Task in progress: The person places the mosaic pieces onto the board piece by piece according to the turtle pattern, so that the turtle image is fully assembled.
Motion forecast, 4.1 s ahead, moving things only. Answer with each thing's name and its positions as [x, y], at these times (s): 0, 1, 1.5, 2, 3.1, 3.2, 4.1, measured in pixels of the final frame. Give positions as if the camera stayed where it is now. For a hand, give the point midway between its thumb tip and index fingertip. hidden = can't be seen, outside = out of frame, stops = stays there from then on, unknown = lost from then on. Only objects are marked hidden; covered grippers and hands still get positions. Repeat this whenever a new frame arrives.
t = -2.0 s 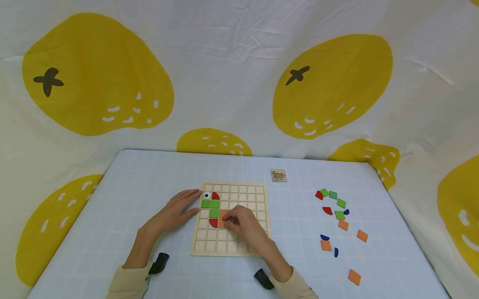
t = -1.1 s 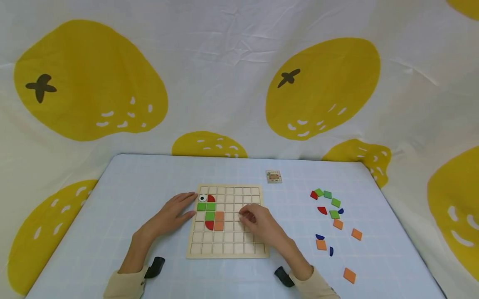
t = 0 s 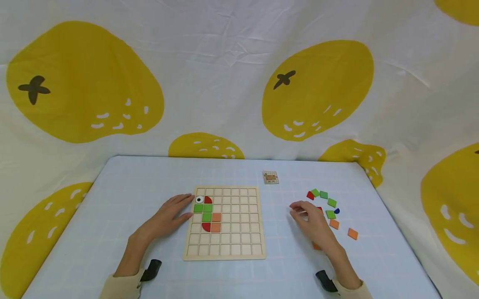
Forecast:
orange square tile: [334, 223] hidden hidden [334, 224] [332, 221] [331, 221] [300, 210]
right hand: [290, 211] [330, 217] [332, 220] [333, 223] [330, 225] [329, 225] [298, 211]

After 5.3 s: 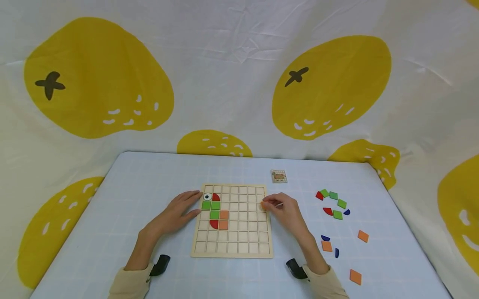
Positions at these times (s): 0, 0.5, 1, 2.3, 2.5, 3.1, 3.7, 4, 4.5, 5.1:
orange square tile: [265, 205] [247, 210] [236, 214] stops
right hand: [263, 205] [245, 209] [234, 214] [239, 214] [247, 212] [275, 209] [309, 207] [326, 209] [338, 215] [338, 217]

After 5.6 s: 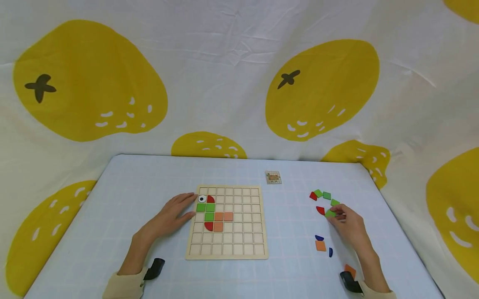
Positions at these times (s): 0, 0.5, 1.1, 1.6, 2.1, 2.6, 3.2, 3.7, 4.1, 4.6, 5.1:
green square tile: [330, 213] [322, 213] [299, 209] [282, 208] [260, 209] [242, 214] [228, 219] [227, 221] [227, 226] stops
right hand: [330, 217] [323, 214] [300, 209] [282, 209] [261, 210] [242, 214] [228, 219] [225, 221] [225, 225] [226, 225] [226, 221]

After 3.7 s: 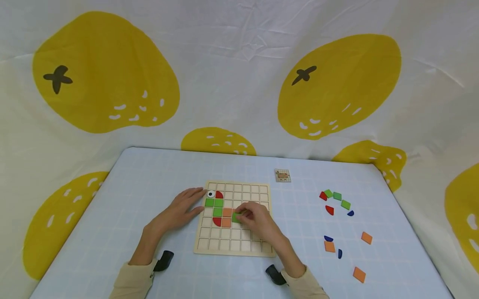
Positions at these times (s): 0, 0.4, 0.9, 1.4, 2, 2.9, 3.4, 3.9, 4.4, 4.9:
right hand: [234, 218] [234, 222] [235, 222] [234, 218] [258, 212] [297, 200] [316, 193] [327, 192] [328, 195] [327, 196]

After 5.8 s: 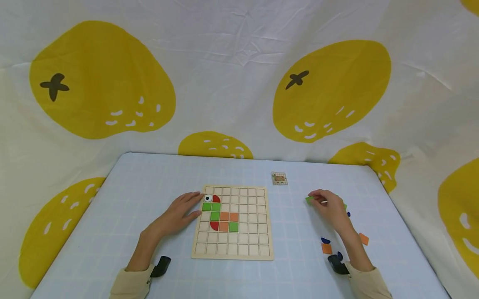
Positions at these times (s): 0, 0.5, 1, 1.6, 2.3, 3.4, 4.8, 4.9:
green square tile: [309, 199] [295, 202] [281, 204] [260, 207] [244, 215] stops
right hand: [311, 200] [296, 203] [281, 206] [261, 208] [245, 215] [247, 214] [300, 219] [303, 221]

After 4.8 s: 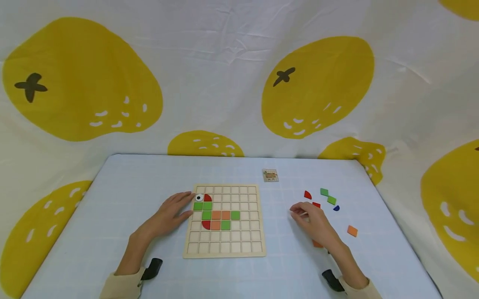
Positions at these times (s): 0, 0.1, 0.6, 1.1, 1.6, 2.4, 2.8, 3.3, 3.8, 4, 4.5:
orange square tile: [317, 244] [317, 244] [317, 244] [318, 243] [317, 244] [294, 228] [280, 220] [263, 217] [247, 217] [241, 218] [235, 223]
right hand: [291, 215] [294, 217] [307, 233] [312, 245] [315, 248] [292, 230] [279, 223] [263, 218] [247, 219] [242, 220] [235, 224]

